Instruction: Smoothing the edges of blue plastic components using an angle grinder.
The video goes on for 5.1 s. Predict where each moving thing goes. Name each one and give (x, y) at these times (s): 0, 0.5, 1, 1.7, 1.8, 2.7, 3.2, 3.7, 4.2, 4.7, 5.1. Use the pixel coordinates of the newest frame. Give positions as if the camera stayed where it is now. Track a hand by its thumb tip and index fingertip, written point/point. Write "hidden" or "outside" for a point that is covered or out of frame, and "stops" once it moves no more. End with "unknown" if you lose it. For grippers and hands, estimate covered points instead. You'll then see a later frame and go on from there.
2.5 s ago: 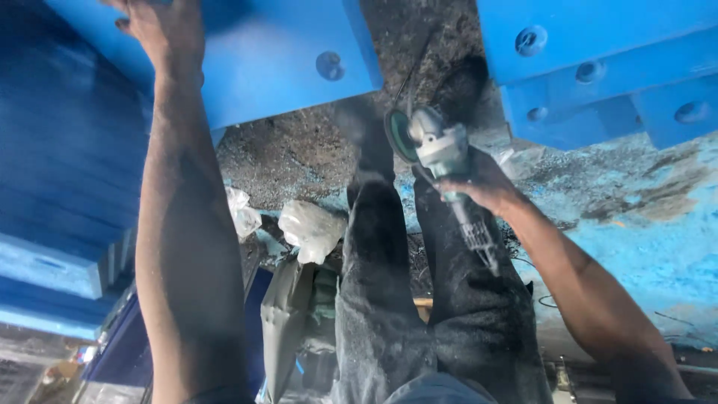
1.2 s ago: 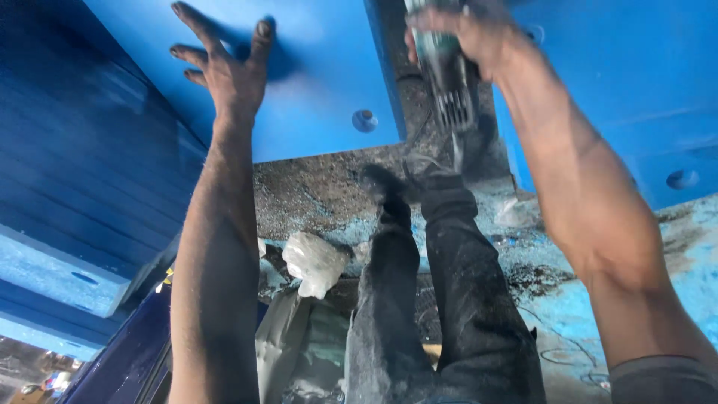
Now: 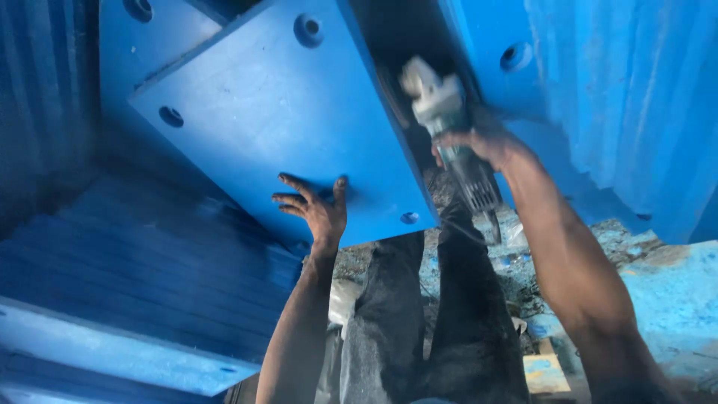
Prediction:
angle grinder: (449, 132) (435, 102) (482, 214) (530, 274) (533, 280) (526, 273) (564, 281) (566, 279) (551, 271) (528, 249) (519, 227)
blue plastic plate with corner holes: (286, 129) (286, 133) (298, 131) (302, 134) (293, 129) (304, 144) (338, 129) (315, 138) (259, 188) (283, 194) (295, 236)
left hand: (345, 181)/(282, 179) (341, 184)/(279, 179) (327, 147)/(261, 139) (352, 228)/(307, 209) (342, 235)/(300, 224) (384, 223)/(365, 225) (312, 199)/(316, 182) (323, 202)/(313, 194) (271, 223)/(264, 229) (295, 224)/(261, 218) (289, 217)/(261, 213)
right hand: (435, 137)/(433, 98) (411, 99)/(408, 100) (471, 220)/(465, 209) (521, 279)/(514, 263) (527, 283)/(519, 264) (515, 277)/(508, 260) (560, 293)/(547, 274) (555, 279)/(546, 269) (537, 279)/(540, 259) (519, 265)/(518, 232) (512, 253)/(512, 212)

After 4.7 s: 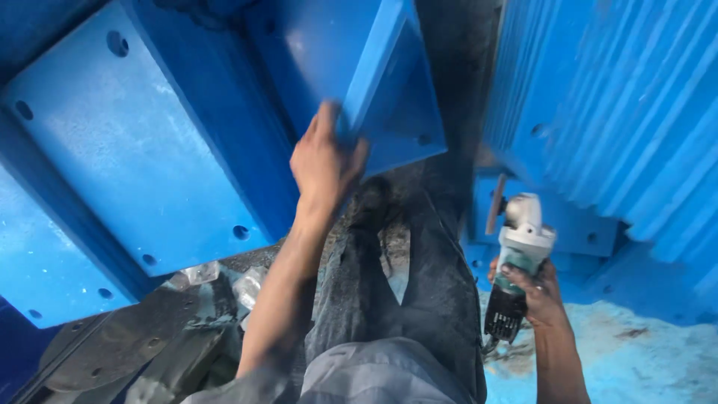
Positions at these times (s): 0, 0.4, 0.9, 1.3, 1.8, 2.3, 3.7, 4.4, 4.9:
angle grinder: (518, 260) (522, 237) (554, 230) (579, 281) (395, 305) (302, 301) (391, 221) (386, 248) (506, 171)
blue plastic plate with corner holes: (376, 95) (345, 150) (376, 173) (347, 193) (370, 201) (385, 200) (351, 192) (355, 188) (362, 165)
left hand: (363, 132)/(338, 108) (355, 127)/(329, 110) (323, 225)/(309, 208) (304, 248)/(292, 237) (321, 229)/(298, 218) (325, 222)/(297, 211) (317, 224)/(296, 214) (321, 233)/(307, 215) (312, 234)/(306, 212)
right hand: (510, 270)/(511, 246) (511, 255)/(517, 225) (532, 243)/(535, 223) (553, 286)/(567, 260) (403, 338)/(422, 308) (337, 328)/(320, 303) (404, 259)/(422, 223) (407, 292)/(425, 254) (483, 206)/(530, 163)

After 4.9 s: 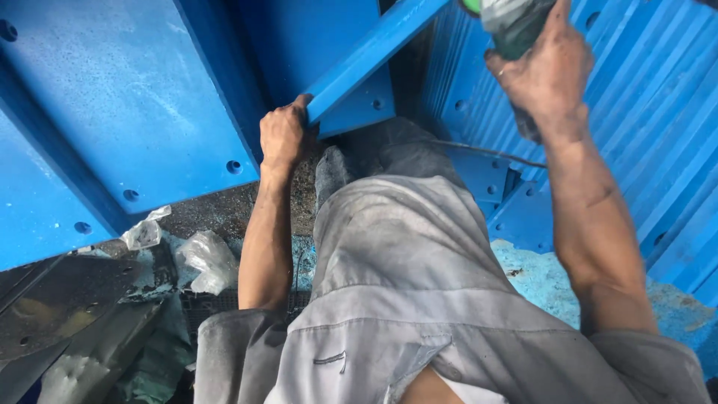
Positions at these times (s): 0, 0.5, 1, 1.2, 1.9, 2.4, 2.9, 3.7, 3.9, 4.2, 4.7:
angle grinder: (516, 25) (410, 64) (455, 43) (375, 82) (502, 14) (496, 22) (466, 6) (451, 33) (488, 11) outside outside
blue plastic plate with corner holes: (376, 54) (366, 67) (363, 55) (377, 42) (359, 69) (335, 82) (331, 85) (350, 99) (364, 81) (385, 56) (375, 65)
left hand: (311, 126)/(310, 101) (311, 123)/(308, 100) (309, 125)/(305, 101) (309, 127)/(303, 106) (301, 141)/(296, 113) (290, 155)/(276, 128) (290, 147)/(277, 123) (292, 174)/(289, 145) (296, 160)/(301, 128) (394, 93)/(406, 63) (391, 100)/(404, 84)
right hand: (490, 67)/(536, 11) (431, 115)/(456, 53) (458, 97)/(498, 34) (401, 125)/(419, 60) (486, 40)/outside (484, 28)/outside (466, 24)/(461, 21) (439, 34)/(443, 37) (467, 10)/(468, 17) outside outside

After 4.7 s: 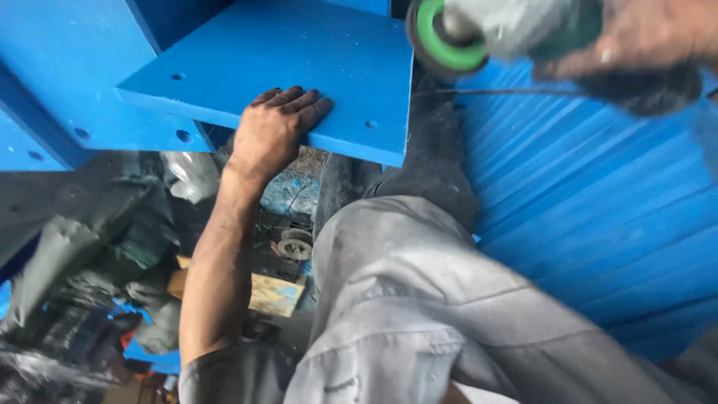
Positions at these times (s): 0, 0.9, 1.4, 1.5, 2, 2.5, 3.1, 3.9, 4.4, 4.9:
angle grinder: (544, 34) (469, 103) (455, 44) (456, 41) (436, 87) (438, 15) (448, 1) (469, 73) (636, 98) (602, 193)
blue plastic plate with corner holes: (292, 67) (299, 101) (294, 146) (288, 144) (278, 135) (267, 127) (260, 114) (258, 137) (284, 202) (301, 129)
left hand: (302, 122)/(326, 101) (306, 166)/(324, 143) (295, 235)/(313, 209) (292, 237)/(310, 210) (287, 226)/(304, 200) (283, 237)/(299, 207) (285, 235)/(299, 208) (294, 212)/(308, 180) (328, 141)/(321, 95) (323, 100)/(310, 63)
right hand: (601, 76)/(590, 11) (481, 139)/(464, 92) (451, 66)/(460, 40) (452, 62)/(463, 42) (451, 114)/(437, 67) (426, 35)/(437, 15) (423, 6)/outside (470, 93)/(461, 68) (655, 107)/(615, 84) (627, 208)/(594, 167)

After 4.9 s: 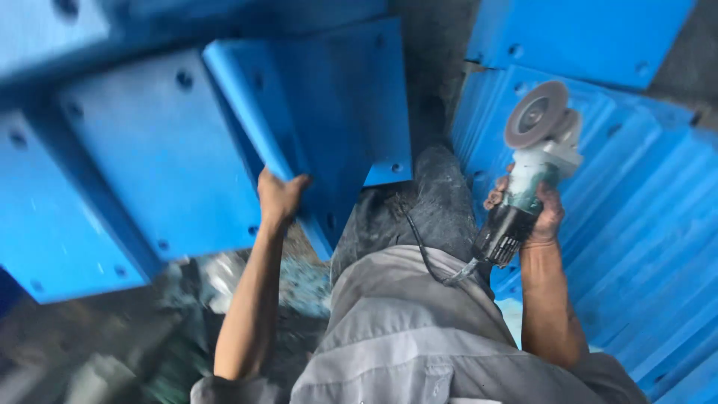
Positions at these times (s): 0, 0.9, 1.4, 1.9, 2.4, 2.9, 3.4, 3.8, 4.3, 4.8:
angle grinder: (530, 182) (570, 164) (584, 157) (574, 146) (546, 153) (511, 141) (485, 153) (486, 153) (495, 158) (472, 172)
blue plastic plate with corner holes: (294, 140) outside outside outside (544, 3) stops
blue plastic plate with corner holes: (376, 101) (376, 101) (376, 101) (376, 101) (376, 101) (328, 101) (338, 100) (333, 104) (328, 148) (308, 196)
left hand: (310, 173)/(297, 153) outside outside outside (374, 151)/(358, 146) (354, 168)/(368, 169) (375, 136)/(366, 148) (383, 153)/(372, 160) (355, 225)/(375, 226) (367, 237)/(335, 223)
right hand: (550, 183)/(515, 168) (578, 179)/(554, 145) (589, 170)/(569, 142) (582, 147)/(559, 128) (549, 165)/(527, 146) (516, 150)/(497, 136) (485, 166)/(470, 155) (487, 162)/(471, 154) (499, 168)/(480, 154) (464, 199)/(463, 181)

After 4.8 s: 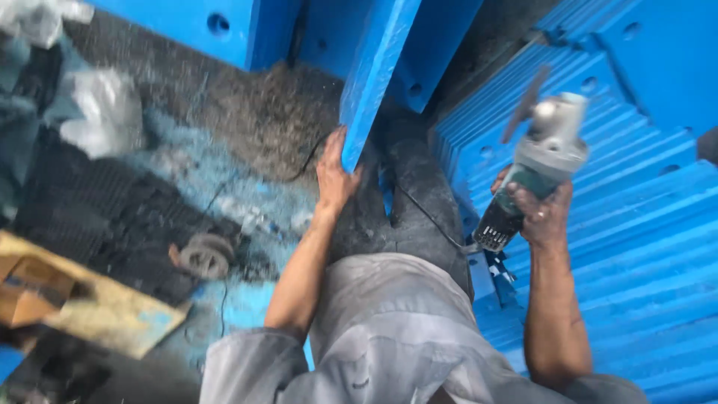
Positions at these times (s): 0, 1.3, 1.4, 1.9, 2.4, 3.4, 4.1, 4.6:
angle grinder: (536, 168) (376, 137) (386, 107) (387, 110) (441, 24) (419, 21) outside (442, 72)
blue plastic plate with corner holes: (376, 67) (380, 47) (378, 45) (379, 30) (404, 8) (367, 3) (385, 16) (410, 38)
left hand: (364, 167)/(343, 130) (340, 146)/(331, 117) (340, 147)/(331, 116) (336, 148)/(324, 112) (335, 148)/(330, 119) (324, 142)/(315, 111) (323, 149)/(315, 111) (339, 159)/(335, 121)
right hand: (509, 191)/(515, 171) (388, 170)/(413, 117) (392, 151)/(423, 94) (397, 154)/(430, 93) (441, 88)/(492, 18) (431, 79)/(467, 6) outside (440, 128)/(484, 72)

